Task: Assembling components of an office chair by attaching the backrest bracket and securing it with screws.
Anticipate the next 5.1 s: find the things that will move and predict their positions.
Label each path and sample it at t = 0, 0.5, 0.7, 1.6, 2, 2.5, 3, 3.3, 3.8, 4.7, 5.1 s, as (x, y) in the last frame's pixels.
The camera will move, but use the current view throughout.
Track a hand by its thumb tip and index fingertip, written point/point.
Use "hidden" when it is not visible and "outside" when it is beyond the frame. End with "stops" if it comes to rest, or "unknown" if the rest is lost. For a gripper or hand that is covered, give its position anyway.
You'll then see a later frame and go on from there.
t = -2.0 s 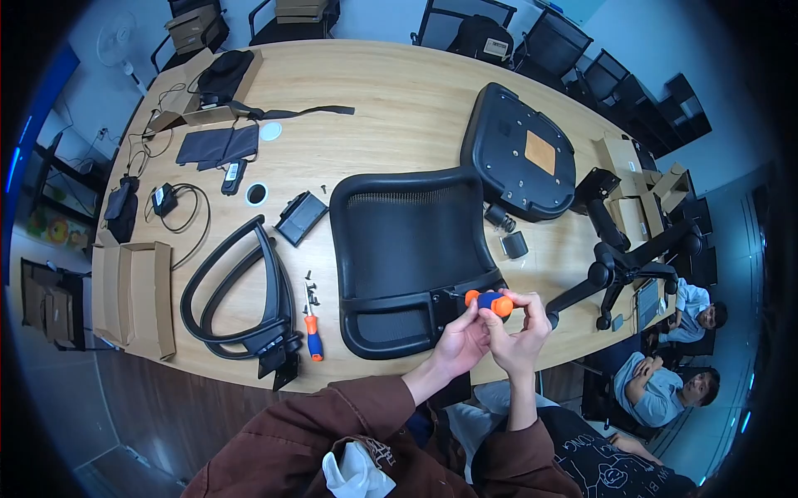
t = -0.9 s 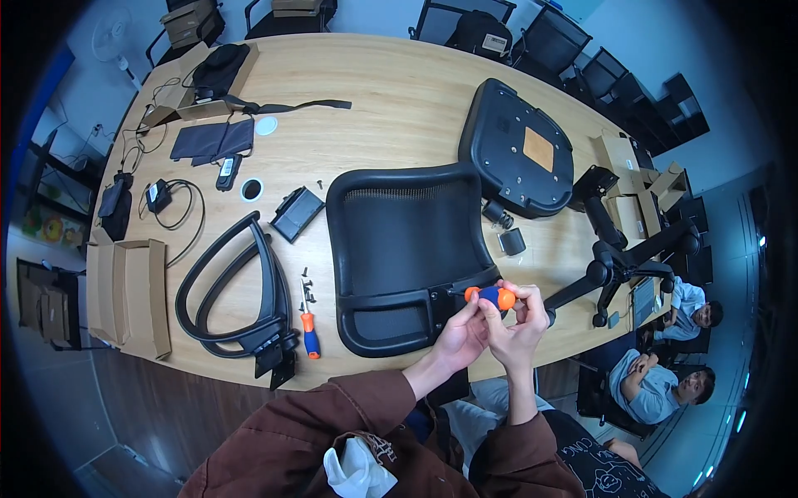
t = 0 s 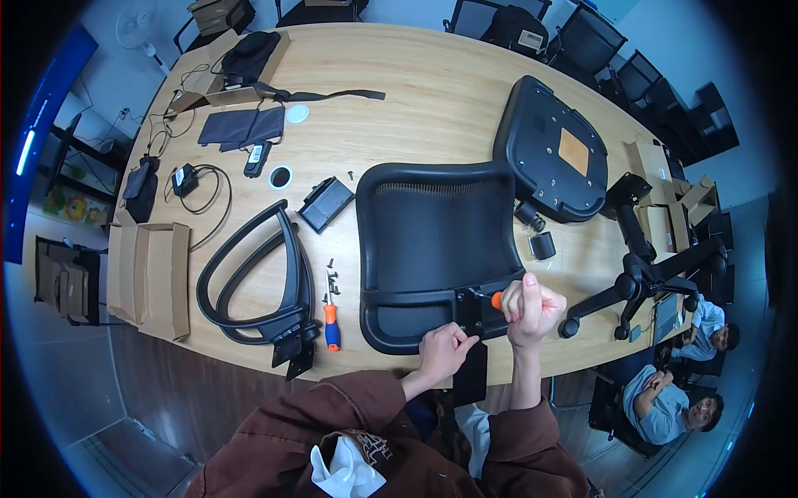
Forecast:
orange and blue screwdriver: (511, 301) (509, 303) (530, 309) (555, 332) (550, 333) (556, 339) (548, 341) (547, 346) (545, 343) (529, 318) (518, 307)
small black screw: hidden hidden hidden (332, 264) (332, 268) (284, 253) (451, 299) (457, 293) stops
left hand: (476, 339)/(461, 343) (462, 336)/(448, 339) (353, 287)/(350, 289) (338, 266)/(333, 263) (320, 266)/(335, 264) (274, 253)/(287, 250) (450, 306)/(447, 297) (457, 299)/(452, 293) (458, 294)/(452, 286) (458, 298)/(458, 292) (457, 302)/(458, 292)
right hand: (532, 274)/(521, 317) (505, 277)/(509, 296) (526, 288)/(531, 303) (569, 324)/(569, 313) (564, 326)/(563, 312) (569, 332)/(568, 320) (556, 335)/(560, 322) (551, 340)/(558, 326) (544, 337)/(554, 321) (529, 312)/(542, 293) (509, 310)/(529, 288)

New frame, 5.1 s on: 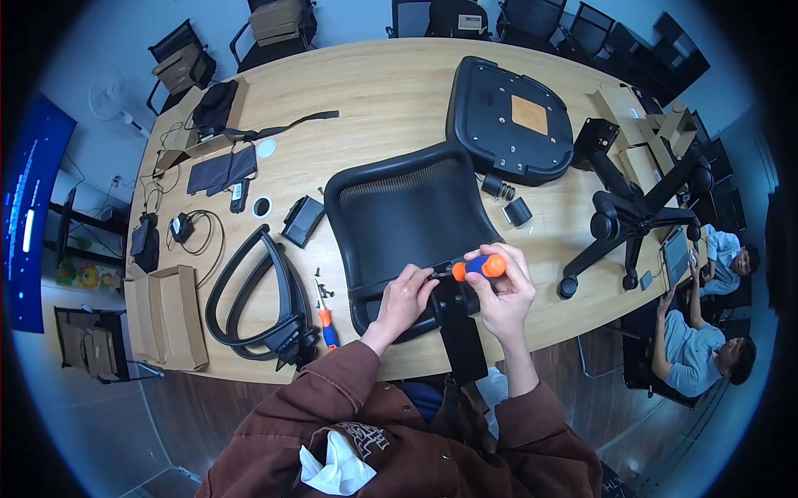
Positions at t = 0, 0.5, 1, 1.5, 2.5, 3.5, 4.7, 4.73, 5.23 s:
orange and blue screwdriver: (475, 268) (464, 271) (456, 285) (454, 302) (461, 279) (459, 278) (447, 267) (449, 265) (439, 256)
left hand: (433, 282)/(431, 272) (434, 280)/(432, 271) (434, 279)/(434, 269) (436, 280)/(434, 272) (439, 281)/(436, 273) (453, 286)/(445, 270) (458, 276)/(445, 256) (459, 276)/(446, 254) (443, 267)/(429, 249)
right hand: (467, 273)/(481, 248) (455, 279)/(468, 253) (444, 296)/(454, 272) (440, 317)/(454, 294) (455, 286)/(468, 257) (455, 289)/(471, 267) (459, 276)/(456, 251) (458, 276)/(457, 251) (452, 267)/(439, 236)

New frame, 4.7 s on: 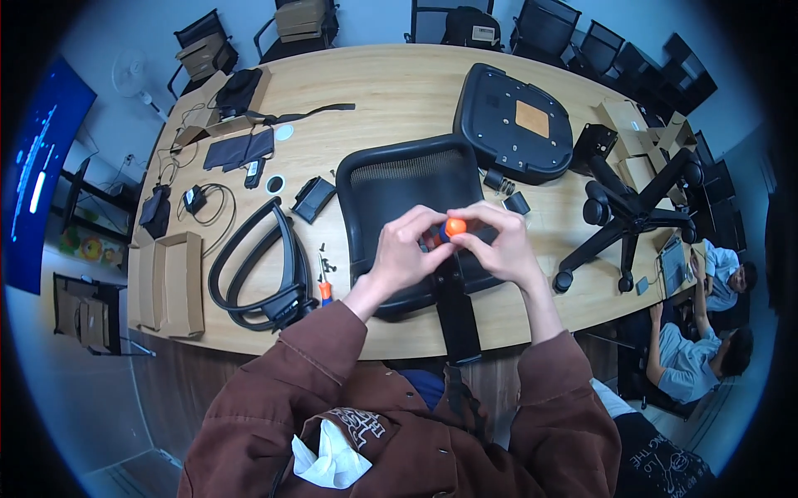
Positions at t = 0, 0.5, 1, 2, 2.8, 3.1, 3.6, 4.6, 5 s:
orange and blue screwdriver: (449, 230) (440, 220) (441, 225) (449, 249) (467, 269) (461, 268) (457, 266) (461, 264) (465, 262)
left hand: (457, 243)/(447, 221) (443, 233)/(432, 214) (449, 241)/(437, 216) (455, 316)/(451, 316) (454, 269)/(482, 269) (448, 268)/(478, 267) (443, 273)/(478, 269) (448, 268)/(476, 262) (451, 267)/(477, 262)
right hand: (456, 239)/(456, 216) (451, 229)/(441, 200) (450, 235)/(443, 210) (442, 259)/(454, 236) (459, 271)/(482, 265) (456, 281)/(471, 266) (448, 281)/(470, 258) (453, 284)/(470, 255) (454, 268)/(490, 255)

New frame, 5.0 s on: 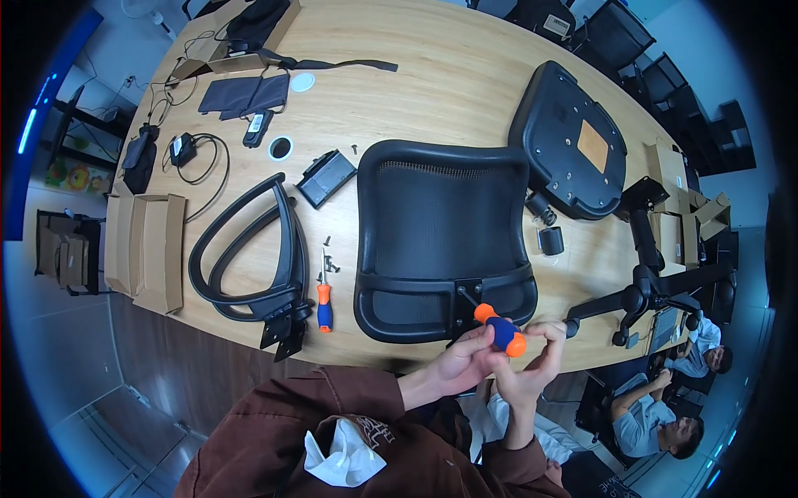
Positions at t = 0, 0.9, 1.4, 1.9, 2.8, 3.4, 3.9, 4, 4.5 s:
right hand: (490, 344)/(531, 337) (494, 338)/(530, 331) (487, 339)/(525, 335) (489, 352)/(521, 337) (489, 357)/(521, 340) (485, 359)/(515, 335) (485, 351)/(517, 335) stops

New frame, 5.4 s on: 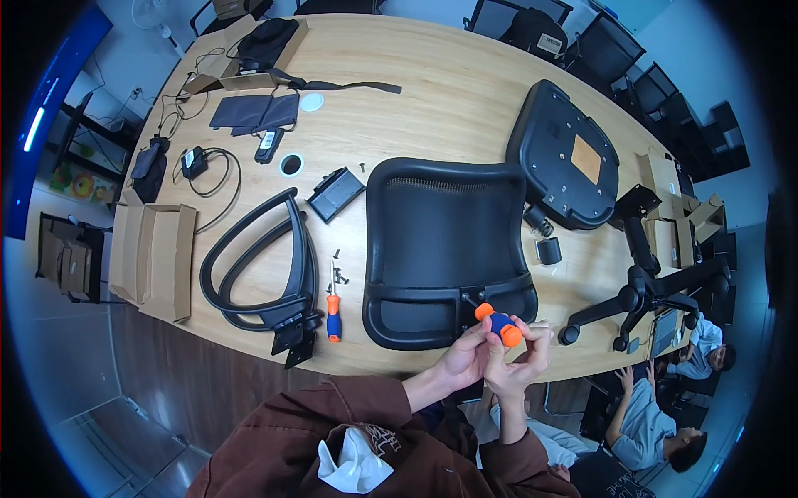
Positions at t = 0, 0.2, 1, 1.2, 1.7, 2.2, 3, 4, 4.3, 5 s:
orange and blue screwdriver: (499, 324) (500, 322) (572, 374) (574, 377) (530, 368) (481, 374) (482, 386) (505, 215) (501, 164) (494, 163)
black mesh chair backrest with bracket: (448, 253) (448, 253) (448, 253) (448, 253) (452, 251) (451, 249) (453, 248) (442, 64) (430, 57) (420, 73)
small black screw: (465, 295) (466, 296) (466, 295) (466, 295) (466, 295) (466, 295) (465, 298) (437, 51) (431, 42) (423, 60)
left hand: (481, 317)/(506, 316) (480, 318)/(505, 317) (510, 378)/(502, 381) (474, 342)/(461, 345) (471, 331)/(452, 302) (472, 337)/(451, 296) (484, 313)/(453, 311) (469, 73)/(451, 79) (458, 60)/(441, 66) (448, 72)/(429, 83)
right hand: (485, 333)/(514, 331) (487, 330)/(515, 332) (606, 377)/(599, 355) (607, 379)/(600, 364) (516, 356)/(521, 357) (462, 369)/(474, 385) (453, 388)/(479, 399) (476, 211)/(487, 193) (474, 160)/(480, 146) (472, 161)/(477, 147)

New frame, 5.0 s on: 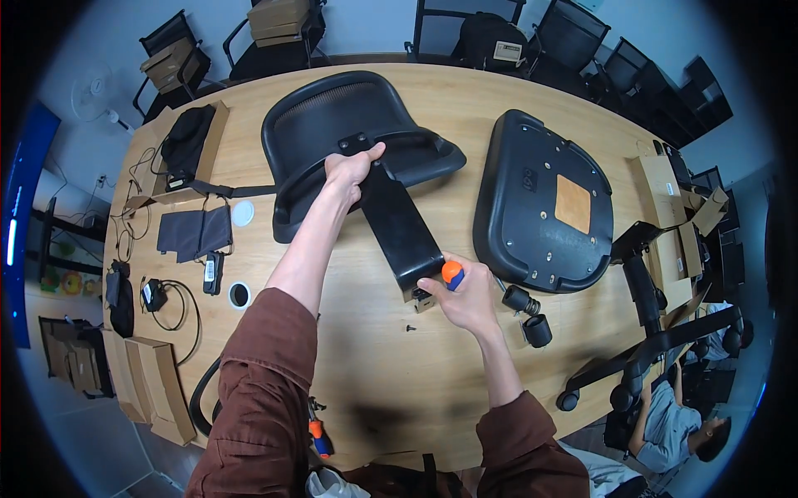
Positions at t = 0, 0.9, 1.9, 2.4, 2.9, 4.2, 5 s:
orange and blue screwdriver: (453, 276) (501, 368) (460, 451) (557, 492) outside outside outside
black loop armrest with mounting plate: (214, 392) (214, 392) (231, 401) outside outside (499, 480) (479, 476)
left hand: (383, 146)/(365, 160) (283, 433)/(271, 435) (248, 437)/(245, 423) outside outside (513, 483)/(501, 487) (501, 476)/(490, 481)
right hand: (424, 282)/(430, 257) (477, 352)/(485, 337) (449, 434)/(450, 429) (588, 492)/(589, 470) outside outside (593, 497)/outside

